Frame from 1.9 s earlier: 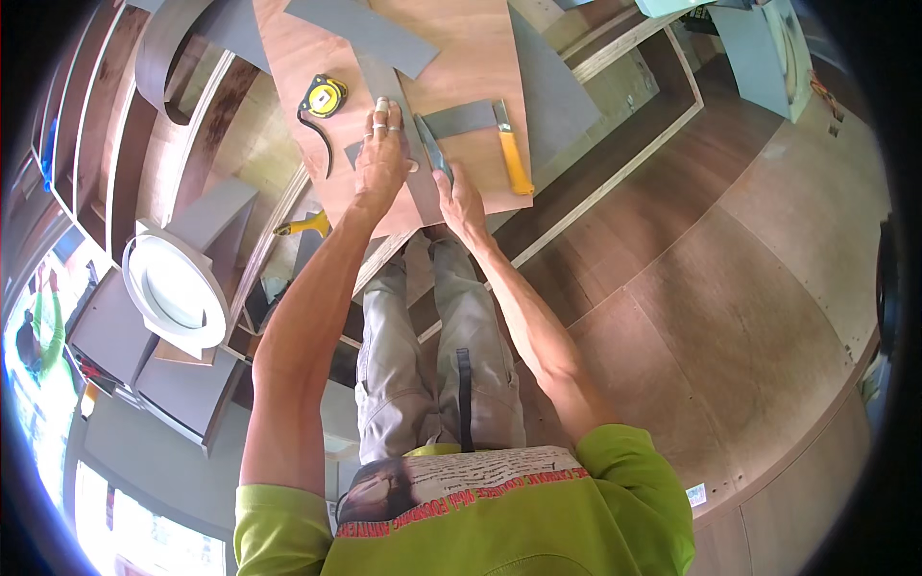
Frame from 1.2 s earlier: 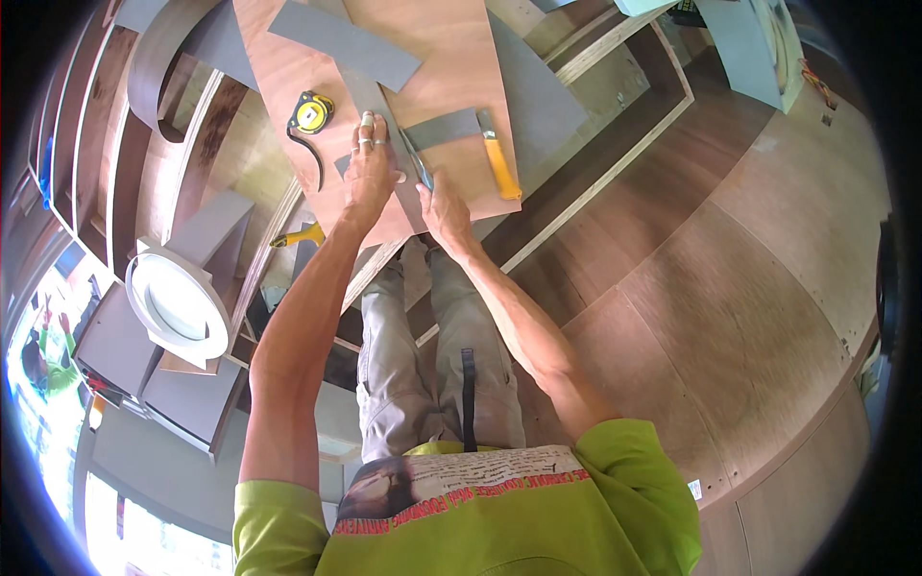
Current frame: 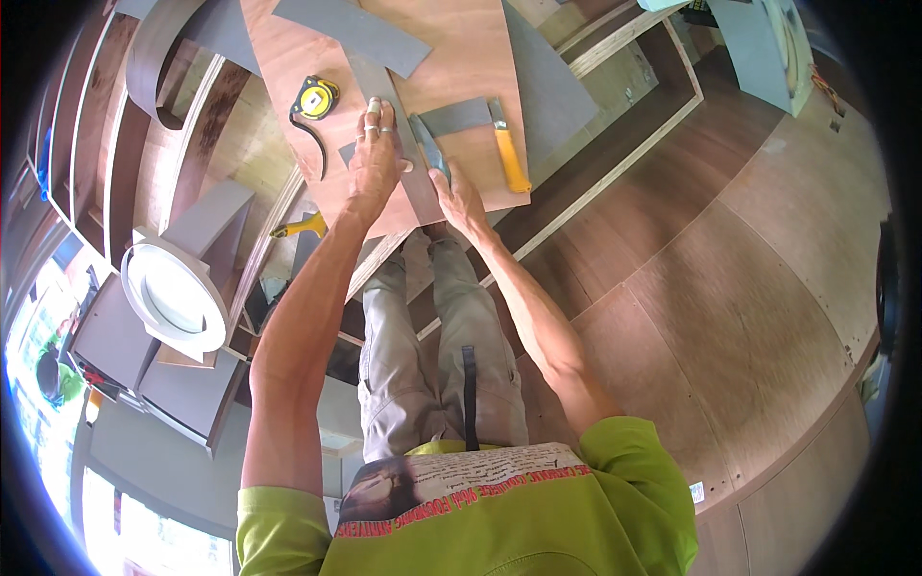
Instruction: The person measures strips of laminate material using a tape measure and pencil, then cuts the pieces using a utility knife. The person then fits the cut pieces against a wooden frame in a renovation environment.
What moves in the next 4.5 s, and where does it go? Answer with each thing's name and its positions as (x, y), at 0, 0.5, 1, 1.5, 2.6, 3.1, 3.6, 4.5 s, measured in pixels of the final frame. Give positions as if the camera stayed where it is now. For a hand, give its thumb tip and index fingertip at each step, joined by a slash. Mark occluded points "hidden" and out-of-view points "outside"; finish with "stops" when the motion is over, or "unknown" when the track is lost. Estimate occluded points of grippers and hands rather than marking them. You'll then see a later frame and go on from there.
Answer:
light blue utility knife: (431, 150) (427, 148) (433, 175) (429, 151) (429, 153) (436, 179) (429, 147) (450, 177)
right hand: (433, 171)/(444, 164) (430, 170)/(440, 161) (436, 199)/(451, 191) (432, 173)/(444, 163) (429, 177)/(446, 170) (436, 202)/(452, 198) (430, 172)/(443, 167) (446, 196)/(462, 193)

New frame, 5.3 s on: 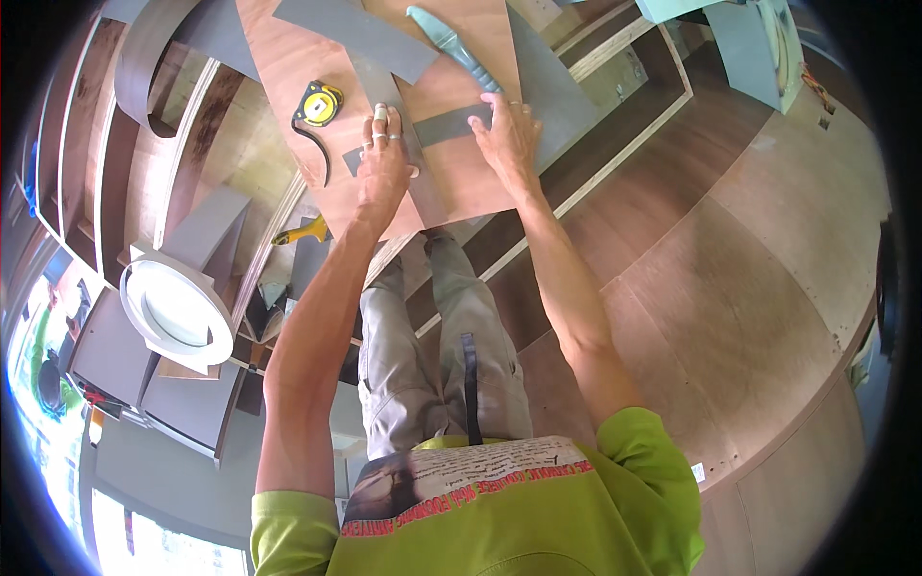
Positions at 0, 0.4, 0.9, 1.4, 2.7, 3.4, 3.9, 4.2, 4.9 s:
long laminated wooden straightedge: (383, 98) (382, 92) (382, 99) (407, 97) (415, 104) stops
narrow grey laminate strip: (448, 125) (438, 141) (451, 125) (406, 143) (391, 326) (387, 402) (399, 467) (408, 473) (566, 288)
short grey laminate offcut: hidden hidden hidden hidden hidden hidden hidden (450, 463) (414, 274)
left hand: (411, 169)/(394, 110) (410, 164)/(393, 109) (409, 165)/(394, 113) (383, 183)/(371, 167) (391, 322)/(400, 302) (393, 396)/(399, 381) (409, 446)/(416, 433) (407, 432)/(411, 418) (419, 279)/(378, 244)
right hand: (477, 118)/(491, 96) (440, 152)/(452, 155) (420, 196)/(456, 161) (446, 186)/(470, 141) (398, 312)/(386, 297) (409, 413)/(419, 376) (438, 484)/(442, 471) (470, 501)/(483, 502) (664, 270)/(654, 241)

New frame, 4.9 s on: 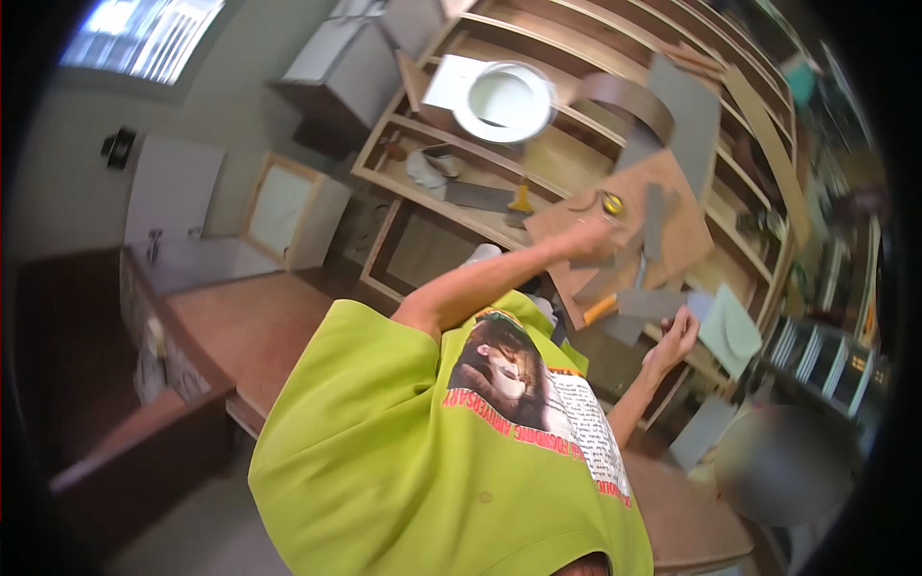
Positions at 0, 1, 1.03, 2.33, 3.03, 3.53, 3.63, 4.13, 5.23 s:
narrow grey laminate strip: (650, 304) (298, 178) (293, 181) (274, 170) stops
short grey laminate offcut: (586, 261) (544, 236) (544, 236) hidden hidden hidden hidden hidden hidden
left hand: (614, 258)/(618, 240) (298, 192)/(299, 188) (289, 193)/(291, 190) (269, 180)/(268, 178) (268, 182)/(266, 179) stops
right hand: (685, 312)/(683, 311) (475, 179)/(478, 176) (462, 178)/(465, 176) (282, 156)/(285, 154) stops

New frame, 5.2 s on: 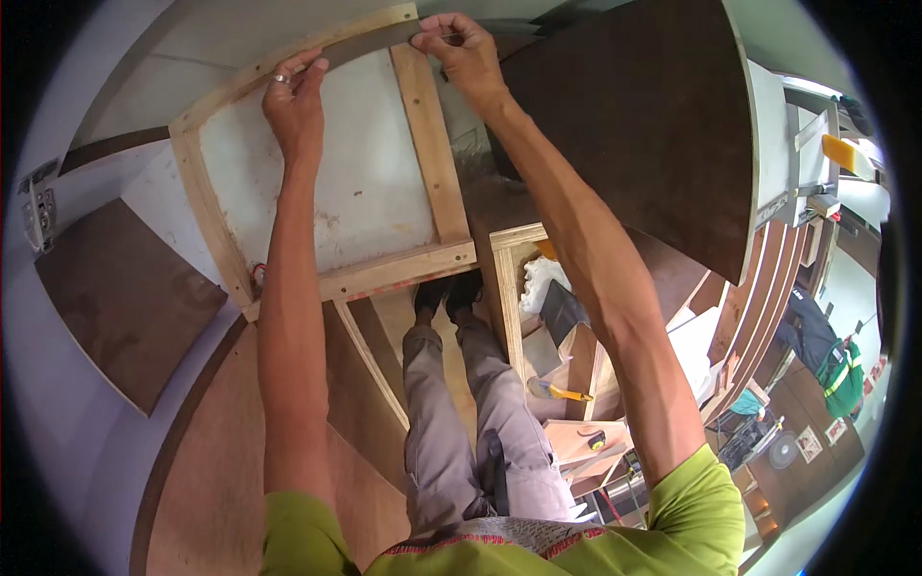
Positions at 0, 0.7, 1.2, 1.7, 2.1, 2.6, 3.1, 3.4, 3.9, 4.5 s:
narrow grey laminate strip: (362, 45) (363, 37) (365, 68) (361, 39) (364, 38) (359, 38) (366, 38) (375, 26) (377, 22) (534, 341)
left hand: (326, 61)/(318, 53) (325, 55)/(322, 48) (323, 73)/(331, 74) (333, 63)/(313, 54) (316, 53)/(311, 54) (311, 56)/(306, 53) (357, 44)/(342, 27) (367, 32)/(364, 23) (363, 34)/(353, 28) (522, 368)/(534, 352)
right hand: (420, 37)/(424, 30) (426, 32)/(432, 27) (418, 60)/(416, 42) (415, 18)/(423, 16) (420, 26)/(427, 24) (418, 30)/(424, 36) (417, 34)/(424, 34) (412, 34)/(424, 33) (418, 39)/(426, 30) (525, 351)/(510, 356)

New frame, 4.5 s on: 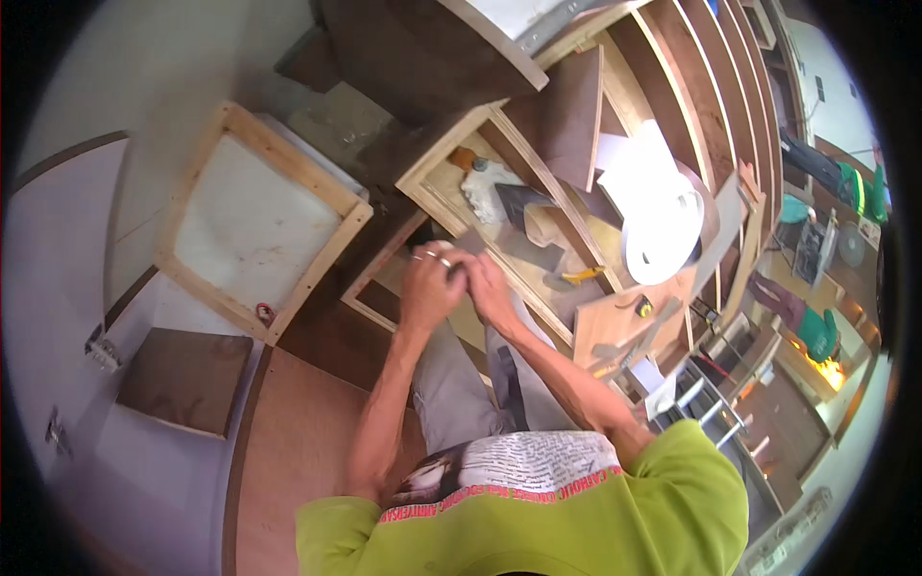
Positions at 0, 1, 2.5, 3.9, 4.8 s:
narrow grey laminate strip: (467, 245) (466, 297) (309, 231) (251, 129) (248, 139)
left hand: (461, 272)/(461, 253) (241, 151)/(234, 129) (301, 237)/(306, 230) (271, 273)/(266, 269) (272, 272)/(270, 268)
right hand: (468, 257)/(464, 268) (482, 298)/(474, 309) (318, 226)/(323, 226) (258, 150)/(261, 127) (249, 149)/(257, 132)

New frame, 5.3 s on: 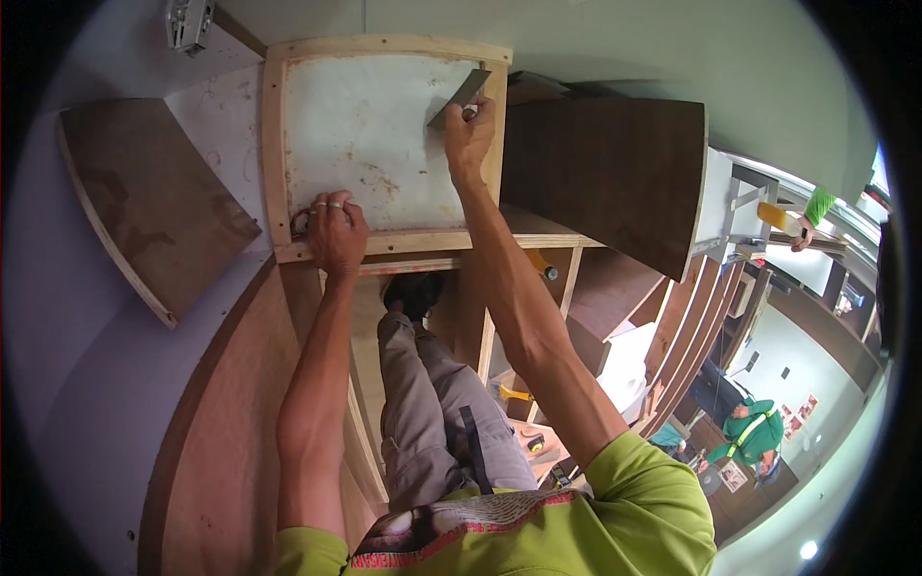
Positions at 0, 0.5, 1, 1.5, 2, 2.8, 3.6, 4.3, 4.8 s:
narrow grey laminate strip: (460, 96) (450, 95) (462, 83) (463, 104) (456, 89) (470, 91) (441, 88) (482, 228) (494, 389)
left hand: (345, 204)/(346, 195) (346, 203)/(347, 195) (347, 204)/(349, 196) (346, 204)/(348, 196) (346, 206)/(347, 197) (348, 207)/(349, 199) (346, 209)/(350, 202) (328, 195)/(331, 189) (384, 231)/(376, 227)
right hand: (453, 105)/(467, 99) (436, 105)/(450, 98) (454, 105)/(473, 86) (462, 123)/(479, 104) (466, 110)/(479, 92) (469, 110)/(483, 93) (435, 109)/(452, 90) (472, 240)/(470, 233) (490, 395)/(482, 397)

